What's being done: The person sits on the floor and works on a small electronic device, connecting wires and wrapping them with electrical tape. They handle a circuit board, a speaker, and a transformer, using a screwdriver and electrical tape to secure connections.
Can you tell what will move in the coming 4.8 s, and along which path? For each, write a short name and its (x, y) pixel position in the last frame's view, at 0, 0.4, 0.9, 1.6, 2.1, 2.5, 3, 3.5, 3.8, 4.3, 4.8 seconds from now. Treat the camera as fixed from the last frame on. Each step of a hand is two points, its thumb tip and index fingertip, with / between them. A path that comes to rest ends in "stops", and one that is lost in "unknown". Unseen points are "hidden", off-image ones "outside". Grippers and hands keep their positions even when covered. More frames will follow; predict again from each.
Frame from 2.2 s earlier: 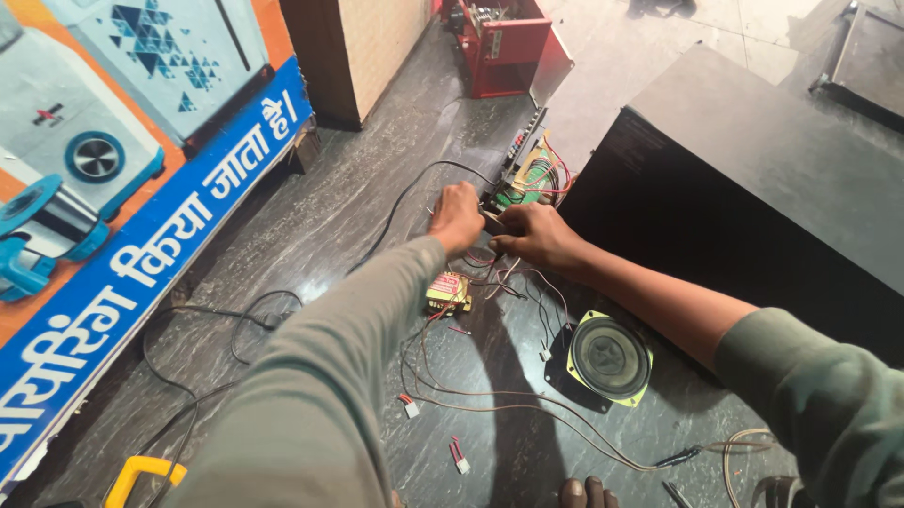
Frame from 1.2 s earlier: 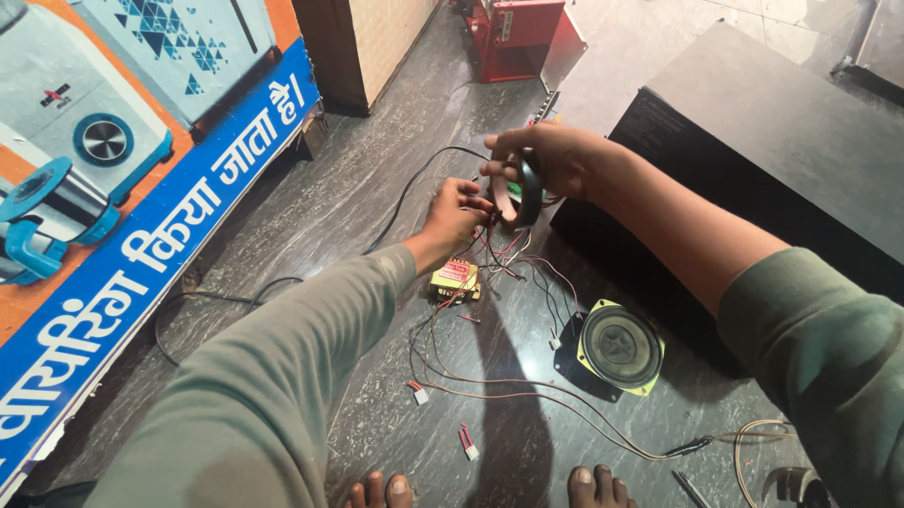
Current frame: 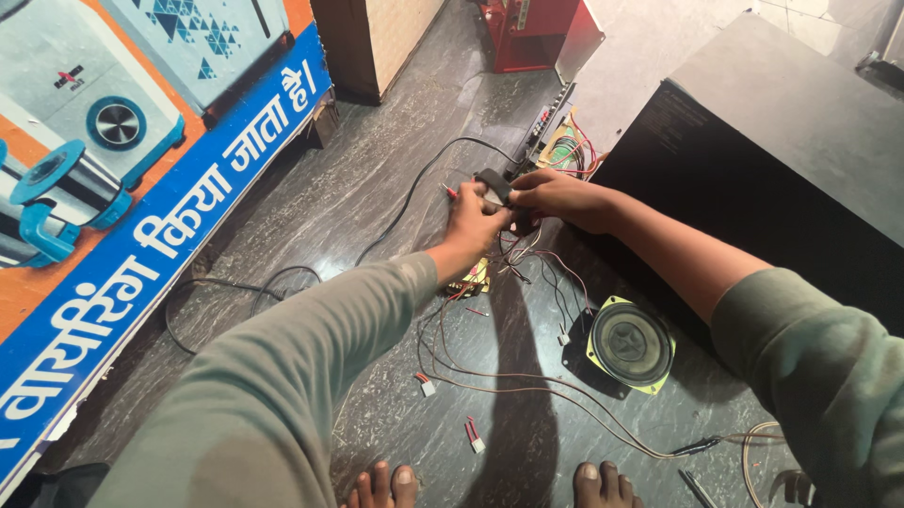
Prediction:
black electrical tape roll: (506, 200) (529, 224) (527, 233) (523, 192) (527, 189) (531, 189) (532, 184) (527, 172) (521, 203) (511, 226) (511, 232)
bunch of thin wires: (511, 251) (509, 249) (511, 261) (494, 235) (503, 242) (506, 244) (514, 253) (513, 250) (510, 254) (509, 263) (517, 260)
left hand: (511, 208)/(485, 182) (507, 206)/(502, 200) (503, 213)/(495, 215) (486, 183)/(488, 182) (479, 192)/(473, 161) (495, 202)/(494, 196) (508, 223)/(515, 215) (527, 216)/(526, 217) (514, 204)/(508, 212) (516, 212)/(508, 199) (505, 207)/(502, 204)
right hand: (514, 197)/(508, 199) (527, 210)/(517, 210) (518, 232)/(520, 217) (505, 179)/(501, 171) (497, 148)/(499, 145) (505, 151)/(508, 161) (527, 126)/(518, 149) (542, 136)/(517, 176) (526, 205)/(520, 197) (522, 235)/(510, 214) (517, 213)/(516, 210)

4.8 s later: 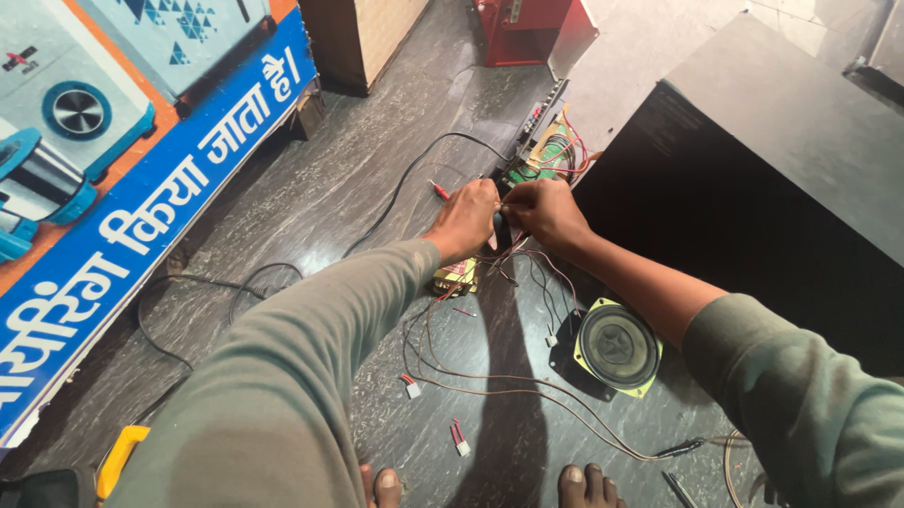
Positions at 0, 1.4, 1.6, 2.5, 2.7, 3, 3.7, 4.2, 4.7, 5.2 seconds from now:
black electrical tape roll: (500, 230) (468, 220) (464, 212) (464, 219) (487, 219) (501, 226) (486, 230) (495, 235) stops
small red-handled tool: (441, 192) (441, 192) (441, 192) (472, 146) (499, 209) (512, 208) (495, 208) (503, 206) (507, 217) (498, 213)
left hand: (495, 204)/(492, 202) (458, 217)/(452, 208) (452, 217)/(447, 210) (450, 206)/(452, 205) (468, 197)/(466, 200) (500, 194)/(492, 198) (488, 191)/(480, 195) (493, 191)/(488, 196) (487, 194)/(485, 201) (485, 196)/(484, 206)
right hand: (506, 211)/(505, 208) (480, 202)/(484, 203) (475, 190)/(471, 187) (474, 158)/(481, 157) (504, 215)/(510, 219) (515, 212)/(516, 214) (494, 208)/(504, 224) (506, 207)/(508, 224) (513, 219)/(511, 228) (501, 212)/(501, 228)

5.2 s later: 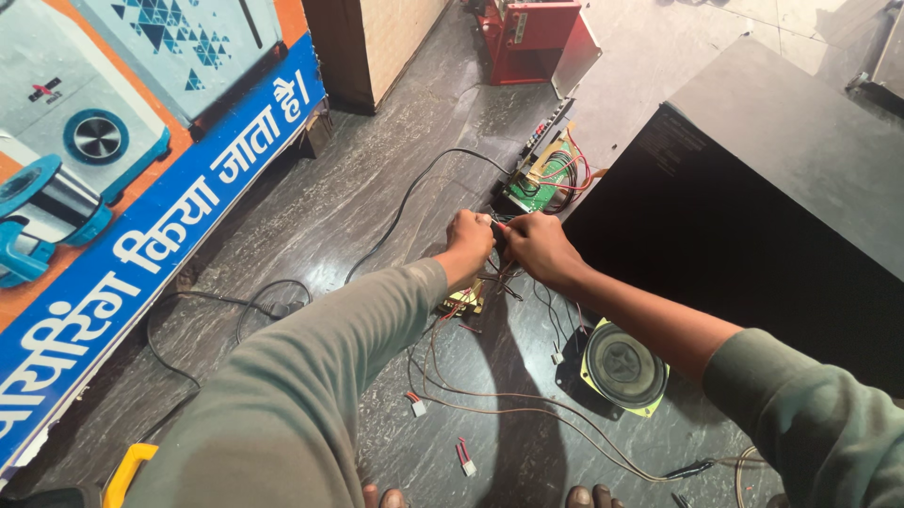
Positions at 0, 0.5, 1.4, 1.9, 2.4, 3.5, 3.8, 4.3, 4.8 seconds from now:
black electrical tape roll: (500, 246) (501, 247) (505, 241) (516, 252) (500, 243) (556, 244) (567, 289) (586, 296) (610, 332)
small red-handled tool: (503, 229) (506, 226) hidden hidden hidden hidden (536, 228) stops
left hand: (490, 211)/(489, 221) (492, 210)/(492, 219) (492, 214)/(496, 212) (500, 212)/(510, 211) (480, 218)/(490, 218) (495, 241)/(480, 240) (484, 232)/(465, 226) (459, 299)/(445, 289) (486, 304)/(468, 293)
right hand: (506, 228)/(506, 244) (506, 224)/(510, 238) (495, 217)/(491, 228) (509, 214)/(501, 233) (487, 206)/(488, 227) (553, 220)/(549, 235) (568, 295)/(569, 297) (592, 279)/(592, 272) (620, 354)/(601, 306)

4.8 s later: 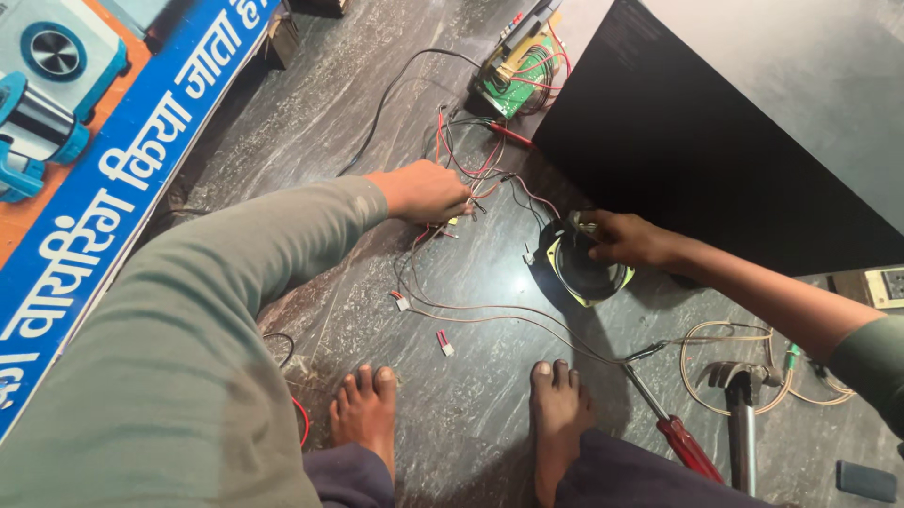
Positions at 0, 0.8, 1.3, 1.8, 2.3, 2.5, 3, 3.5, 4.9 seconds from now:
black electrical tape roll: (582, 234) (511, 272) (511, 266) (511, 266) (511, 266) (511, 266) (511, 266) (511, 266) (500, 239)
bunch of thin wires: (483, 176) (473, 177) (481, 183) (512, 194) (521, 192) (523, 186) (523, 176) (517, 176) (504, 159)
left hand: (468, 213)/(451, 204) (449, 220)/(453, 212) (465, 214)/(478, 211) (507, 211)/(510, 188) (524, 204)/(517, 179) (523, 193)/(520, 176) (523, 185)/(518, 177) (517, 188)/(512, 181) (514, 159)/(525, 154)
right hand: (594, 255)/(579, 212) (532, 298)/(497, 276) (492, 222)/(499, 217) (535, 195)/(533, 206) (538, 183)/(532, 200) (534, 174)/(532, 194) (537, 187)/(533, 171) (532, 193)/(524, 180) (519, 242)/(516, 246)

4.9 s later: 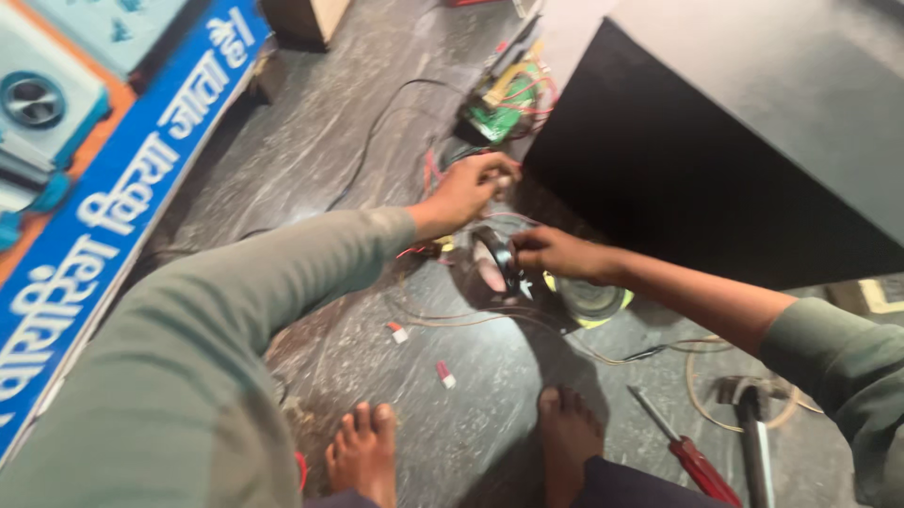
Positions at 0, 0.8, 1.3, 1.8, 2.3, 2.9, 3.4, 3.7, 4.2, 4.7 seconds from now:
black electrical tape roll: (494, 262) (532, 214) (542, 164) (521, 160) (529, 176) (544, 190) (535, 203) (536, 199) (523, 186) (510, 186)
bunch of thin wires: (494, 183) (497, 187) (522, 174) (502, 164) (486, 187) (476, 196) (475, 188) (476, 201) (482, 209) (487, 218)
left hand: (505, 183)/(515, 178) (502, 183)/(502, 176) (536, 171)/(524, 159) (511, 155)/(496, 148) (501, 146)/(498, 149) (463, 240)/(503, 222) (457, 226)/(470, 217) (468, 207)/(465, 205) (476, 223)/(482, 215) (482, 214)/(478, 199)
right hand: (514, 265)/(511, 269) (540, 229)/(522, 215) (537, 193)/(532, 159) (518, 180)/(518, 163) (535, 196)/(530, 182) (554, 224)/(547, 204) (546, 237)/(542, 215) (547, 233)/(541, 212) (525, 219)/(523, 200) (510, 225)/(509, 202)

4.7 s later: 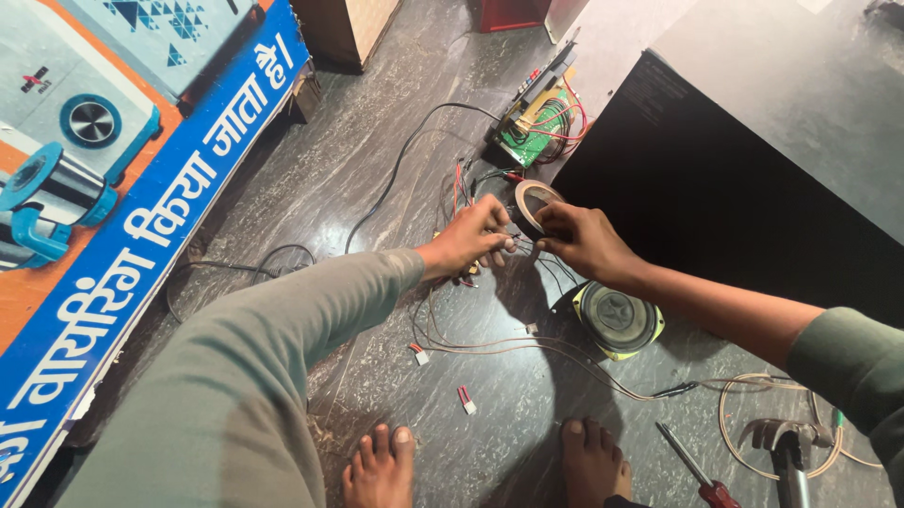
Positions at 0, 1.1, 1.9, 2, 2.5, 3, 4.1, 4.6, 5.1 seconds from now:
black electrical tape roll: (537, 209) (526, 223) (523, 224) (523, 224) (525, 231) (525, 220) (550, 205) (535, 190) (514, 218)
bunch of thin wires: (511, 240) (504, 227) (508, 217) (509, 217) (510, 217) (507, 218) (507, 227) (512, 224) (504, 218)
left hand: (507, 236)/(503, 221) (505, 228)/(506, 221) (504, 221)/(505, 221) (506, 223)/(506, 220) (508, 222)/(504, 224) (509, 211)/(504, 219) (508, 216)/(504, 194) (509, 225)/(497, 189) (509, 220)/(494, 185)
right hand: (536, 248)/(535, 225) (532, 245)/(532, 210) (516, 225)/(521, 225) (517, 223)/(522, 222) (517, 221)/(517, 220) (529, 234)/(527, 215) (543, 153)/(538, 157) (539, 125)/(522, 137) (514, 196)/(510, 188)

